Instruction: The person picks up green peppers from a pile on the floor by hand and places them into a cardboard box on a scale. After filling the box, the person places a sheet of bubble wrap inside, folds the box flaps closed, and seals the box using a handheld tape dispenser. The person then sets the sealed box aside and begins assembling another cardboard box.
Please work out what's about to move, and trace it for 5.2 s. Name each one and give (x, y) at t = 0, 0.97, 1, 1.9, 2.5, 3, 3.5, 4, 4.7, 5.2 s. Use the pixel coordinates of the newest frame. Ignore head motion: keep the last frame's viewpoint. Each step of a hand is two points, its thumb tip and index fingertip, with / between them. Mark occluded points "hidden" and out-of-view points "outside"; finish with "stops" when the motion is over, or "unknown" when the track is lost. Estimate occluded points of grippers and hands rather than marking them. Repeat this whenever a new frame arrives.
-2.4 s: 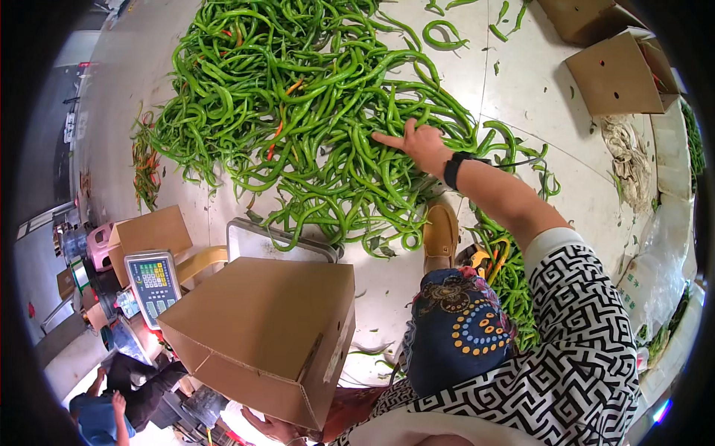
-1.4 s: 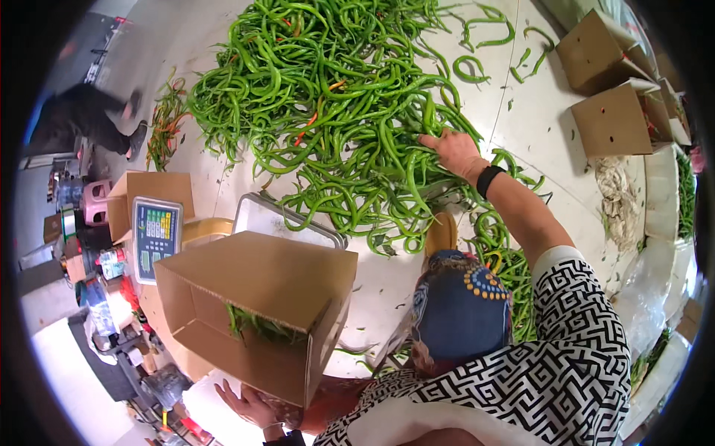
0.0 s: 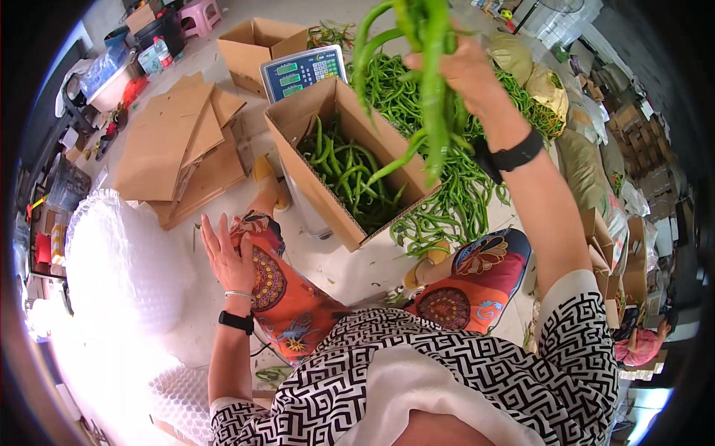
bunch of green peppers: (427, 67) (341, 167) stops
long curved green pepper: hidden (308, 157) (311, 156) (339, 110) (345, 104) (348, 100) hidden hidden hidden hidden
left hand: (244, 236)/(223, 215) (295, 184)/(287, 175) (301, 181)/(292, 174) (265, 239)/(254, 217) (269, 242)/(263, 227) (271, 239)/(267, 227) (267, 241)/(265, 233) (267, 243)/(266, 235) (280, 228)/(281, 219) (249, 188)/(242, 169)
right hand: (409, 59)/(416, 21) (382, 167)/(384, 158) (377, 168)/(379, 159) (358, 129)/(362, 105) (333, 122)/(333, 120) (383, 94)/(387, 81) (360, 201)/(344, 173) (340, 201)/(316, 194) (505, 157)/(499, 144) (502, 293)/(503, 294)

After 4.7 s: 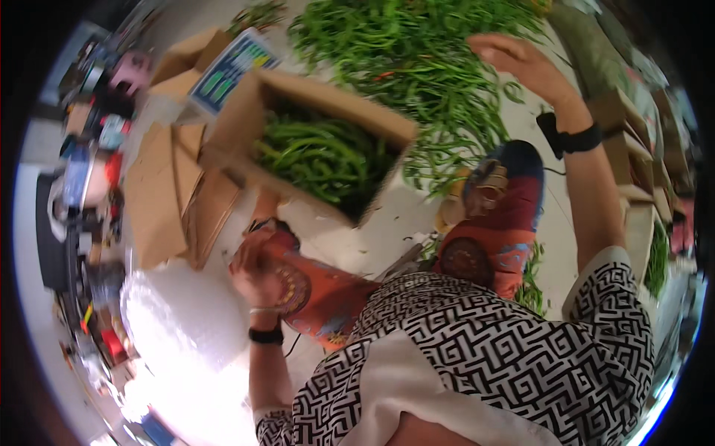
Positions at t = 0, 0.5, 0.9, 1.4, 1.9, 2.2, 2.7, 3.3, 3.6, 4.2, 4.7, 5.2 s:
yellowish green pepper: hidden hidden hidden hidden hidden (500, 119) (499, 124) (496, 120) outside hidden hidden hidden
large bunch of green peppers: hidden hidden hidden hidden hidden hidden hidden (507, 118) outside (534, 131) (492, 116) (476, 136)
left hand: (267, 250)/(264, 239) (216, 233)/(203, 217) (220, 249)/(206, 251) (229, 247)/(211, 251) (212, 273)/(204, 275) (220, 261)/(213, 264) (223, 254)/(217, 257) (233, 265)/(230, 262) (240, 262)/(238, 261) (224, 256)/(221, 259) (230, 263)/(217, 264) (226, 253)/(221, 260)
right hand: (484, 56)/(471, 41) (545, 204)/(547, 203) (516, 166)/(516, 158) (520, 153)/(522, 148) (492, 131)/(497, 127) (499, 128)/(501, 130) (500, 130)/(504, 131) (498, 122)/(493, 122) (388, 4)/(382, 11) (526, 136)/(526, 136) (500, 131)/(503, 127) (486, 154)/(489, 149)

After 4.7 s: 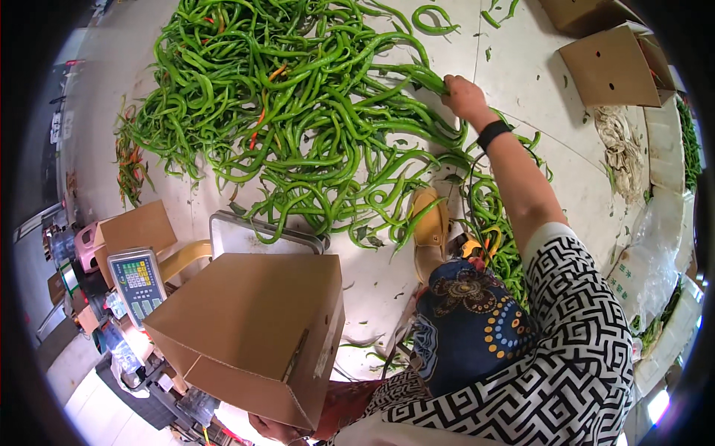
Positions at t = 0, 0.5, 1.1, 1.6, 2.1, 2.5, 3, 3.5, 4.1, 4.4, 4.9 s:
large bunch of green peppers: (425, 78) (417, 119) (453, 100) (438, 115) (435, 107) (418, 119) (384, 168) (394, 126) (330, 184) (331, 157) (323, 184)
right hand: (445, 95)/(447, 86) (440, 137)/(442, 128) (466, 129)/(466, 106) (458, 130)/(455, 111) (458, 119)/(457, 105) (442, 133)/(443, 115) (419, 164)/(410, 154) (416, 153)/(414, 126) (365, 187)/(351, 169) (362, 161)/(342, 133) (362, 177)/(345, 163)

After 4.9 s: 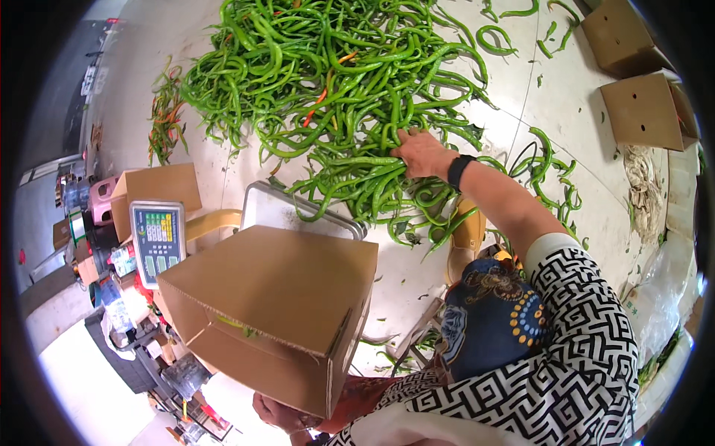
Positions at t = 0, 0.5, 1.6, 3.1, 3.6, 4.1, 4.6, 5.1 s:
open cardboard box of green peppers: (271, 312) (271, 312) (271, 312) (271, 312) (271, 312) (271, 312) (271, 312) (257, 313)
large bunch of green peppers: (371, 173) (406, 96) (179, 410) (259, 321) stops
left hand: (261, 393)/(262, 389) (269, 386)/(266, 381) (282, 394)/(273, 388) (278, 395)/(272, 390) (279, 394)/(273, 389) (282, 392)/(273, 387) (284, 396)/(274, 391) (250, 360)/(228, 350)
right hand: (412, 172)/(397, 156) (469, 128)/(443, 87) outside/(173, 395) (262, 277)/(266, 269) (259, 283)/(270, 280) (484, 109)/(509, 87) (529, 171)/(538, 162) (288, 288)/(279, 263)

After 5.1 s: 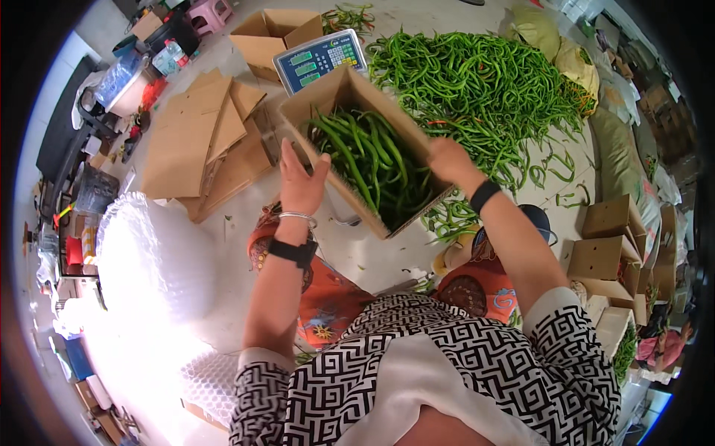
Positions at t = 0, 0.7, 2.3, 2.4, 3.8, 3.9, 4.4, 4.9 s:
open cardboard box of green peppers: (364, 151) (363, 168) (343, 180) (347, 180) (341, 174) (342, 172) (343, 174) (370, 155)
small bunch of green peppers: hidden hidden (424, 159) (424, 159) (473, 163) (489, 166) (526, 160) (586, 111)
left hand: (333, 162)/(300, 147) (316, 157)/(313, 145) (289, 167)/(282, 156) (293, 165)/(285, 154) (274, 169)/(263, 152) (274, 167)/(264, 151) (285, 164)/(277, 154) (276, 232)/(262, 215)
right hand: (436, 149)/(441, 137) (561, 143)/(559, 138) (420, 176)/(415, 162) (422, 177)/(418, 164) (487, 176)/(491, 167) (499, 177)/(504, 168) (529, 165)/(528, 159) (577, 124)/(576, 90)

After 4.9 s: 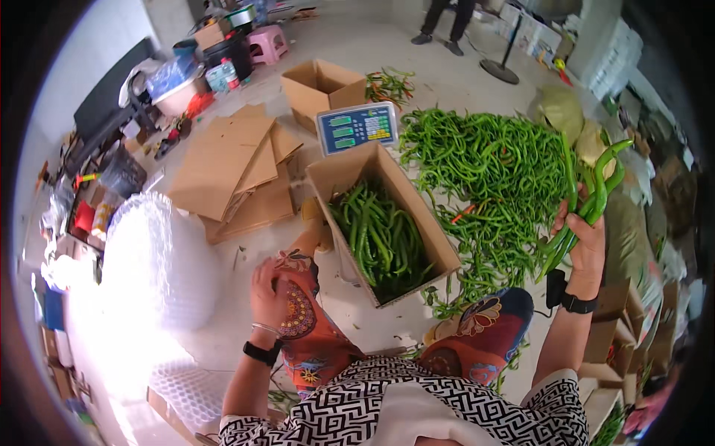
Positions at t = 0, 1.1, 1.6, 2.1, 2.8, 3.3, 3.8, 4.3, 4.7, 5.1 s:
small bunch of green peppers: (583, 201) (392, 218) (392, 218) (392, 218) (392, 218) (392, 218) hidden hidden hidden hidden
single green pepper: hidden hidden hidden (384, 201) (400, 184) hidden hidden hidden hidden hidden
left hand: (284, 277)/(275, 258) (291, 288)/(290, 277) (296, 285)/(295, 273) (296, 276)/(295, 268) (295, 281)/(295, 274) (284, 278)/(284, 269) (429, 264)/(424, 227) (427, 262)/(423, 232) (386, 242)/(379, 214) (177, 405)/(170, 422)
right hand: (569, 216)/(574, 183) (429, 231)/(429, 212) (415, 235)/(415, 220) (389, 216)/(395, 206) (401, 196)/(414, 199) (453, 240)/(459, 225) (395, 311)/(395, 298) (454, 279)/(449, 274) (437, 276)/(431, 271) (390, 294)/(386, 288)

